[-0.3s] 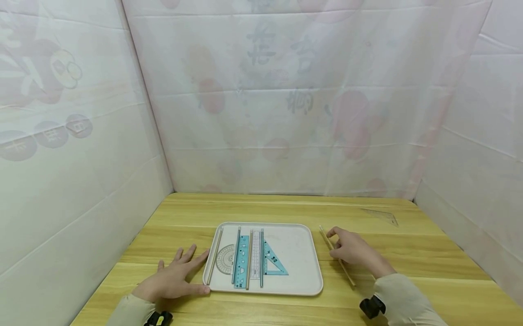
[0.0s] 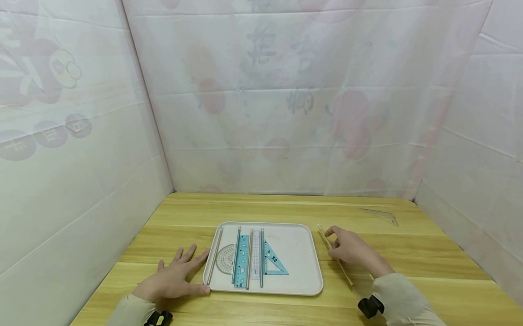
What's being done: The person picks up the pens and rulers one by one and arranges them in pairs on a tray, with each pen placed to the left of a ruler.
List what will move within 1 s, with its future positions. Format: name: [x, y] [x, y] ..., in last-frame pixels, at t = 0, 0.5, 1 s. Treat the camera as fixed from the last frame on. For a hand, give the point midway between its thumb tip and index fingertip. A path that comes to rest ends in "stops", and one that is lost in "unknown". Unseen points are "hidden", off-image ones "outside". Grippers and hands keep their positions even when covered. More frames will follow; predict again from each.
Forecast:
tan wooden pencil: [335, 255] [331, 254] [323, 253]
right hand: [336, 246] [331, 245] [324, 243]

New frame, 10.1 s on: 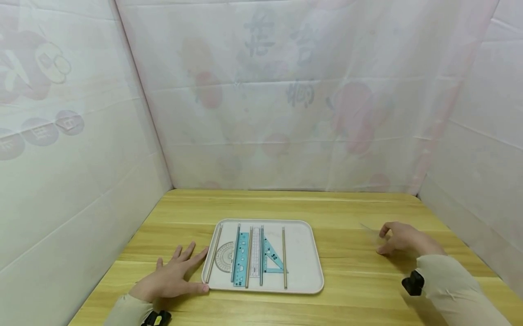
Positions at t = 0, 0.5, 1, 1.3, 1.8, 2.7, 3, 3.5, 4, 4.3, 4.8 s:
clear plastic triangle ruler: [377, 235] [374, 236] [370, 238] [367, 239] [361, 241] [345, 241] [336, 242] [322, 243] [323, 239] [309, 245] [297, 251]
right hand: [389, 246] [385, 244] [382, 241] [379, 239] [373, 241] [357, 238] [350, 239] [335, 241] [335, 237] [323, 242] [310, 251]

